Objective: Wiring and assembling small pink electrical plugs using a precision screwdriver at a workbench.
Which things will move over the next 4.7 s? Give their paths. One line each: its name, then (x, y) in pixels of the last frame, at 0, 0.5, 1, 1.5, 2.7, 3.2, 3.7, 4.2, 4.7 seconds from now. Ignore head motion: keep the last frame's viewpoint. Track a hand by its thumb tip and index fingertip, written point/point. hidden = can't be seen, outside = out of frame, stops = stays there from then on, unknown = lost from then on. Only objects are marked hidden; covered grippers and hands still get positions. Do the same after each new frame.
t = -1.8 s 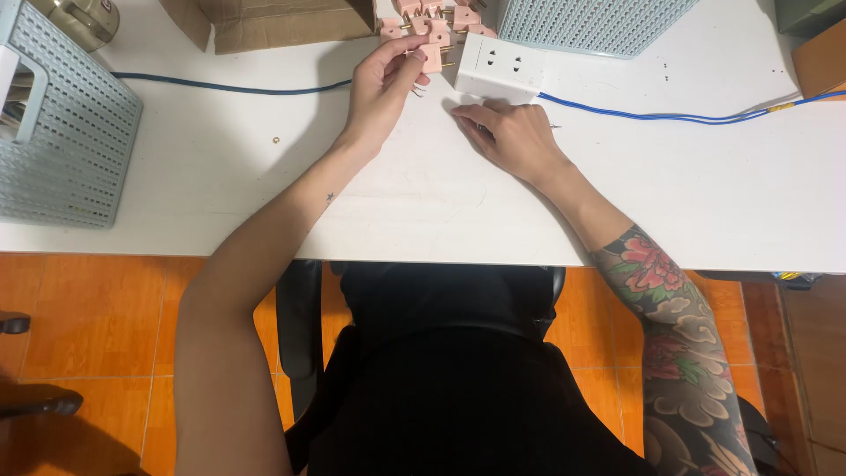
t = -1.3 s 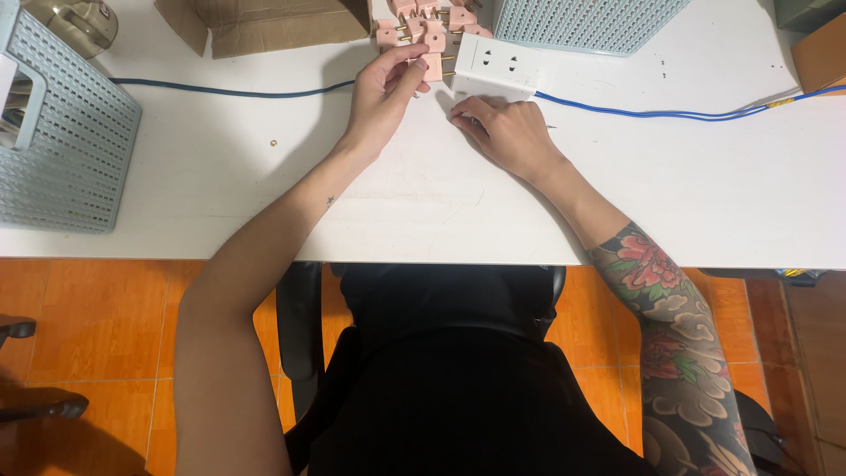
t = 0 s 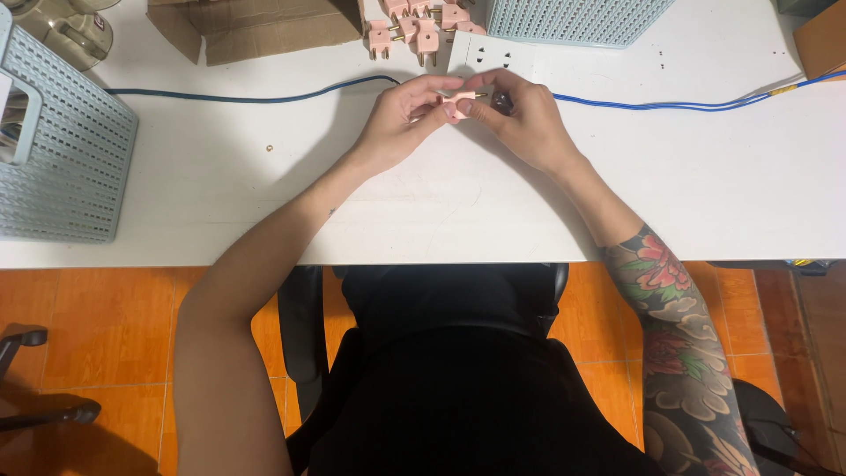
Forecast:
pink electrical plug: (459, 104) (462, 100) (463, 103) (417, 47) (456, 90) stops
clear-handled precision screwdriver: (502, 99) (505, 104) (506, 99) (479, 118) (486, 107) (485, 107) (490, 108) stops
left hand: (454, 107)/(462, 86) (456, 108)/(460, 84) (457, 113)/(465, 90) (413, 65)/(408, 45) (453, 102)/(465, 99) (453, 104)/(459, 98) (454, 105)/(461, 99) (455, 108)/(462, 101) (454, 101)/(462, 93)
right hand: (459, 104)/(468, 93) (467, 110)/(477, 102) (473, 96)/(471, 113) (449, 106)/(450, 100) (463, 98)/(463, 96) (460, 100)/(462, 96) (463, 102)/(464, 99) (466, 103)/(469, 100) (465, 98)/(469, 95)

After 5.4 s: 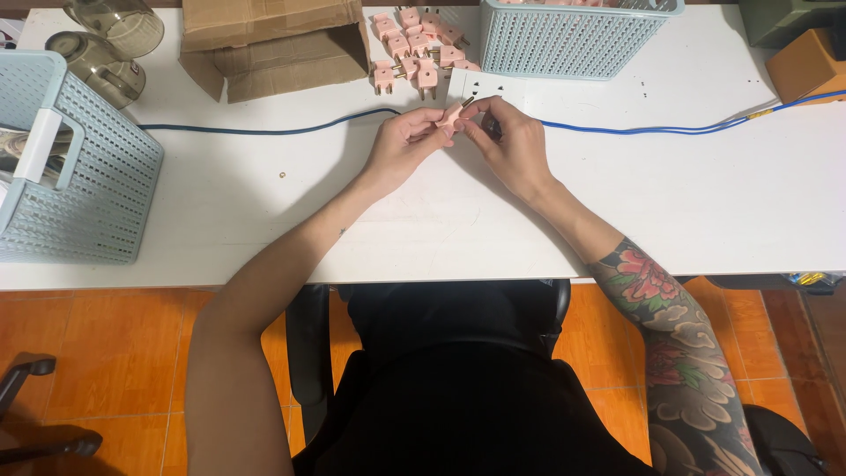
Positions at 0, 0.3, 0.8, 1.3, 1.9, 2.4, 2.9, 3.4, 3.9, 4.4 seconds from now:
pink electrical plug: (452, 116) (435, 94) (417, 79) (425, 84) (423, 83) (428, 86) (437, 90) stops
clear-handled precision screwdriver: (492, 126) (499, 103) (493, 95) (478, 112) stops
left hand: (454, 130)/(456, 121) (429, 105)/(436, 99) (413, 92)/(416, 90) (423, 97)/(425, 99) (415, 93)/(419, 87) (424, 103)/(415, 105) (432, 109)/(425, 106) (434, 112)/(429, 109) (434, 110)/(429, 104) (431, 109)/(428, 101)
right hand: (461, 123)/(469, 115) (485, 109)/(476, 93) (497, 103)/(509, 79) (478, 121)/(480, 106) (478, 123)/(478, 122) (467, 127)/(481, 119) (482, 118)/(475, 128) (485, 113)/(473, 128) (486, 112)/(480, 127) (484, 115)/(474, 132)

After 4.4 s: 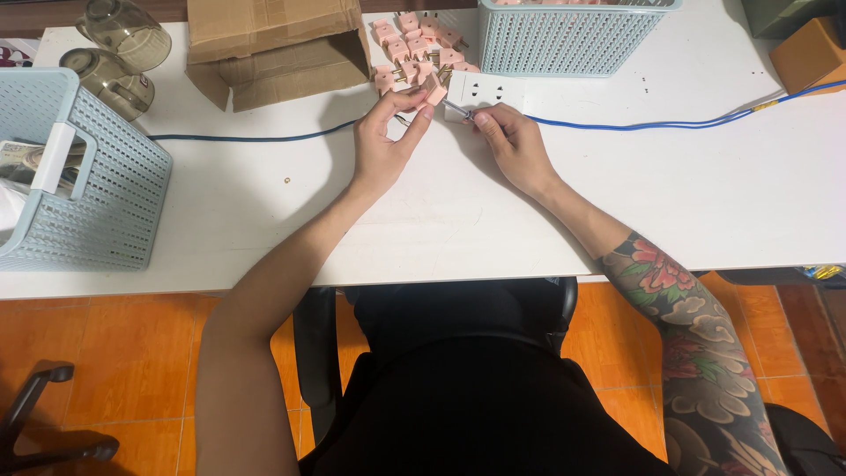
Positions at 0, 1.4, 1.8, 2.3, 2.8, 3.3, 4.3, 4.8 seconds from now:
pink electrical plug: (434, 91) (428, 93) (427, 91) (428, 96) (421, 86) (427, 93) (407, 79) (434, 112)
clear-handled precision screwdriver: (473, 116) (468, 124) (468, 122) (467, 133) (477, 119) (471, 128) (455, 133) (459, 134)
left hand: (427, 110)/(424, 103) (423, 109)/(416, 110) (422, 107)/(419, 105) (419, 109)/(414, 111) (408, 96)/(413, 91) (411, 98)/(419, 94) (403, 94)/(384, 61) (416, 113)/(433, 94)
right hand: (480, 114)/(472, 132) (473, 124)/(464, 134) (467, 129)/(476, 130) (469, 126)/(463, 145) (475, 124)/(476, 114) (473, 129)/(471, 114) (463, 141)/(459, 129) (444, 128)/(453, 83)

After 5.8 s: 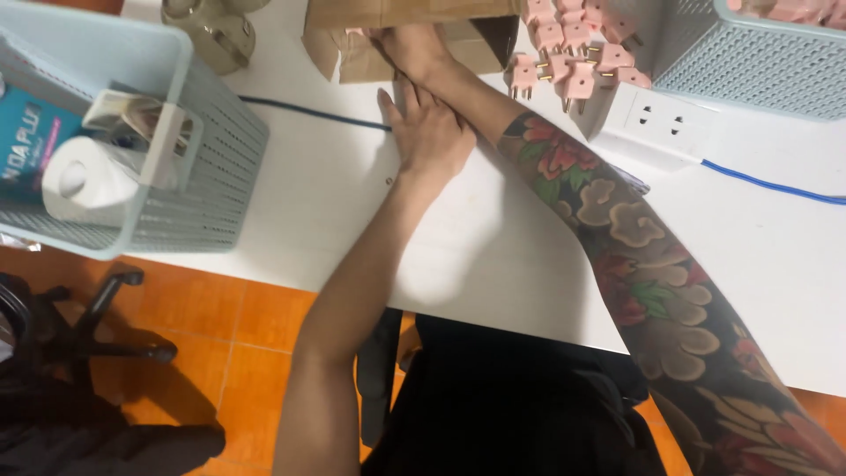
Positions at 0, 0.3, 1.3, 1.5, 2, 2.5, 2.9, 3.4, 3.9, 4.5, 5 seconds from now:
dark blue cable with stripped end: (370, 124) (370, 124) (401, 127) (417, 140) (431, 156) (434, 162) (444, 158) (429, 157) (429, 157) (431, 154) (427, 150)
left hand: (460, 112)/(438, 68) (474, 128)/(455, 76) (552, 102)/(544, 95) (603, 136)/(595, 136) (624, 184)/(614, 181) (622, 186)/(619, 178) (621, 189)/(623, 181) (621, 190)/(623, 184) (620, 184)/(617, 178) stops
right hand: (364, 27)/(383, 34) (367, 21)/(375, 22) (671, 156)/(663, 138) (681, 153)/(683, 126) (638, 181)/(639, 161) (660, 182)/(658, 167) (652, 194)/(654, 175) (656, 177)/(650, 174) (666, 183)/(672, 160) (654, 183)/(651, 183) (637, 187)/(635, 179)

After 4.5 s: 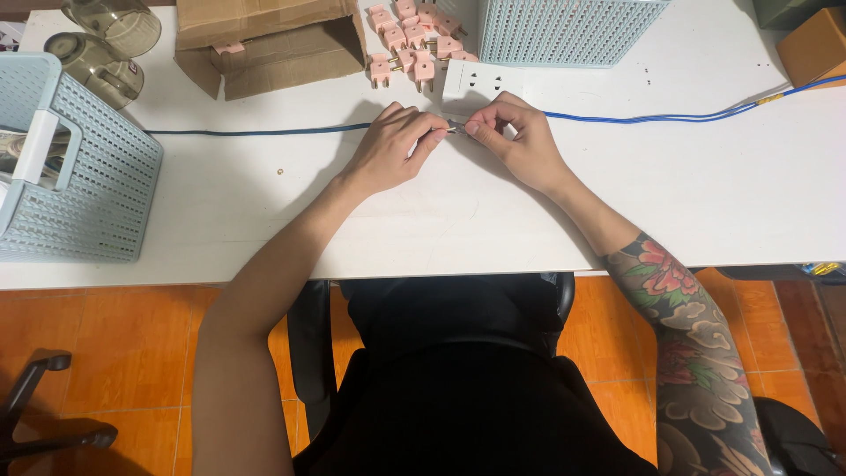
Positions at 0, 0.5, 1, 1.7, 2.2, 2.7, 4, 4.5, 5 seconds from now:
pink electrical plug: (423, 67) (423, 67) (423, 67) (423, 67) (425, 68) (441, 101) (466, 172) stops
clear-handled precision screwdriver: (463, 128) (463, 128) (463, 128) (478, 112) (495, 91) (528, 71) (485, 133) (487, 133) (483, 139)
left hand: (444, 135)/(445, 131) (441, 131)/(442, 127) (440, 129)/(441, 126) (420, 88)/(420, 55) (431, 79)/(416, 53) (440, 117)/(438, 92) (474, 189)/(466, 163) stops
right hand: (469, 127)/(469, 128) (461, 133)/(461, 129) (464, 130)/(466, 132) (491, 113)/(496, 106) (507, 91)/(514, 89) (549, 67)/(543, 54) (480, 137)/(494, 106) (482, 136)/(492, 109) (475, 139)/(488, 113)

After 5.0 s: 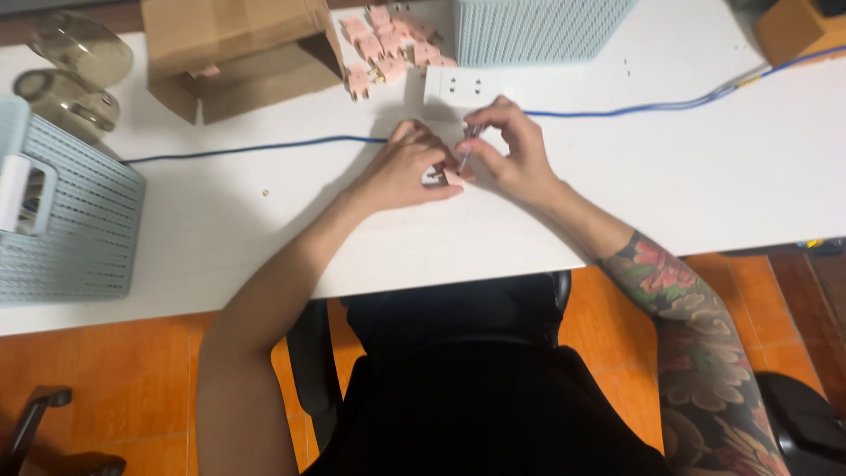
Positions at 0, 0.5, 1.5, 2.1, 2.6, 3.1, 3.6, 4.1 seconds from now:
right hand: (461, 145)/(472, 119) (463, 157)/(460, 125) (471, 138)/(459, 113) (471, 134)/(458, 117) (469, 136)/(460, 116) (470, 135)/(464, 113) (478, 129)/(461, 107) (471, 134)/(457, 117)

